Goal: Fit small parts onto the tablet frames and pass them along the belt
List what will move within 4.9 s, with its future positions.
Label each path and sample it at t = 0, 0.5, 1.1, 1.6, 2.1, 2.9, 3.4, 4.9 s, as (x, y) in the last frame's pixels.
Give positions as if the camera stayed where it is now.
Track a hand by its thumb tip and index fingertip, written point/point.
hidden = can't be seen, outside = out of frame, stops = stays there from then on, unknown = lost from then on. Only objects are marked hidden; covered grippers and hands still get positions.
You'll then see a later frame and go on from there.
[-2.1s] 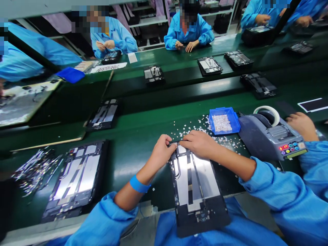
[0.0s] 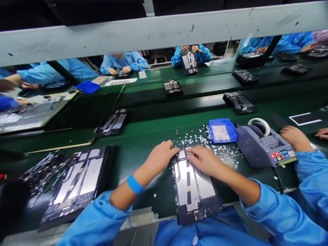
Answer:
left hand: (171, 153)/(180, 152) (170, 156)/(173, 158) (172, 157)/(172, 153) (173, 159)/(175, 160) (175, 156)/(174, 157) (174, 157)/(173, 158) (174, 158)/(174, 159) (161, 155)/(164, 154)
right hand: (190, 156)/(185, 153) (177, 151)/(174, 154) (177, 154)/(176, 157) (177, 156)/(175, 157) (214, 133)/(215, 137) (179, 155)/(178, 159) (181, 157)/(179, 159) (184, 147)/(184, 153)

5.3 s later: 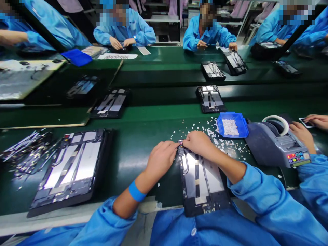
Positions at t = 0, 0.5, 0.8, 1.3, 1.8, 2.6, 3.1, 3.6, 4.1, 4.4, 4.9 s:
left hand: (176, 150)/(180, 145) (177, 150)/(182, 147) (173, 148)/(182, 144) (189, 142)/(181, 143) (186, 137)/(181, 135) (179, 142)/(179, 145) (183, 151)/(185, 154) (186, 141)/(185, 145) (185, 140)/(186, 143) (187, 140)/(186, 144) (186, 141)/(183, 139)
right hand: (184, 142)/(188, 147) (186, 142)/(186, 144) (191, 151)/(182, 148) (245, 165)/(236, 160) (297, 163)/(295, 168) (199, 139)/(193, 138) (196, 143)/(190, 141) stops

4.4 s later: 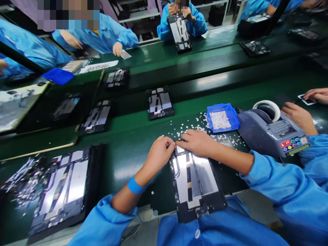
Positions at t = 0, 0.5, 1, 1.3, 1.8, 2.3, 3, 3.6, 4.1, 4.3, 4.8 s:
black tablet frame with silver plate: (196, 181) (196, 181) (196, 181) (195, 180) (97, 178) (39, 197) (45, 193) stops
black tablet frame with silver plate: (159, 102) (159, 102) (159, 102) (159, 102) (159, 102) (129, 108) (187, 191) (197, 181) stops
left hand: (173, 144)/(173, 148) (173, 145)/(170, 143) (175, 146)/(172, 139) (171, 169)/(168, 155) (76, 182)/(73, 172) (30, 191)/(26, 193) (166, 186)/(163, 165) (167, 164)/(166, 149) (168, 149)/(173, 147) (169, 148)/(173, 147) (170, 152)/(173, 151)
right hand: (185, 144)/(179, 144) (185, 144)/(178, 143) (184, 145)/(177, 143) (209, 149)/(205, 145) (163, 135)/(162, 132) (139, 114)/(144, 114) (218, 215)/(217, 211) (222, 177)/(217, 158) (185, 144)/(178, 143) (175, 146)/(170, 149) (176, 148)/(176, 151)

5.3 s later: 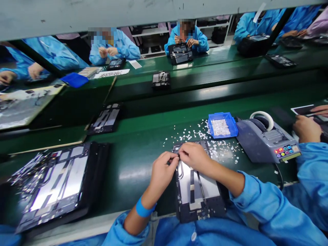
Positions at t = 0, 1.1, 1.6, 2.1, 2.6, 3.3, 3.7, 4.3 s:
left hand: (176, 158)/(179, 160) (177, 157)/(177, 158) (172, 154)/(172, 154) (170, 155)/(175, 150) (170, 156)/(177, 150) (170, 150)/(176, 148) (182, 145)/(176, 143) (172, 145)/(169, 143)
right hand: (182, 153)/(180, 157) (183, 154)/(181, 157) (215, 134)/(212, 136) (182, 147)/(184, 153) (181, 147)/(184, 152) (187, 153)/(179, 152) (279, 171)/(276, 174) (290, 164)/(288, 168)

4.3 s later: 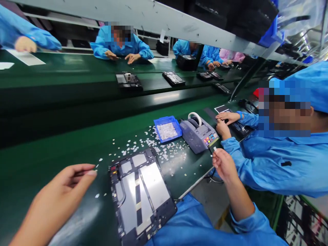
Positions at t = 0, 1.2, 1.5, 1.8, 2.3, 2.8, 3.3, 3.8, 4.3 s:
black tape strip: (212, 150) (112, 169) (118, 166) (116, 166) (118, 165) hidden hidden hidden hidden
left hand: (101, 170)/(99, 168) (99, 190)/(103, 192) (108, 188)/(113, 186) (108, 187)/(114, 186) (109, 189)/(116, 186) (116, 170)/(114, 174) (118, 169)/(117, 173) (116, 169)/(117, 173) (119, 170)/(113, 168)
right hand: (213, 149)/(214, 153) (129, 167)/(121, 167) (131, 166)/(123, 166) (131, 167)/(122, 166) (132, 166)/(124, 167) (134, 164)/(125, 166) stops

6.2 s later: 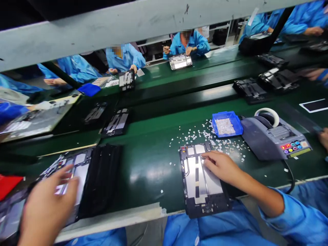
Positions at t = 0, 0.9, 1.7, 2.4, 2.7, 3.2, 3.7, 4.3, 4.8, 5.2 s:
left hand: (88, 175)/(91, 163) (181, 151)/(182, 147) (184, 156)/(186, 156) (184, 152)/(183, 153) (185, 154)/(184, 154) (178, 152)/(179, 152) (179, 155)/(183, 149) (179, 155)/(184, 150) (179, 154)/(184, 152) (177, 149)/(181, 145)
right hand: (206, 161)/(200, 157) (186, 150)/(186, 151) (189, 152)/(188, 155) (191, 151)/(191, 154) (188, 152)/(188, 154) (223, 131)/(221, 132) (188, 146)/(191, 151) (187, 147)/(190, 152) (191, 150)/(186, 149) (192, 154)/(185, 153)

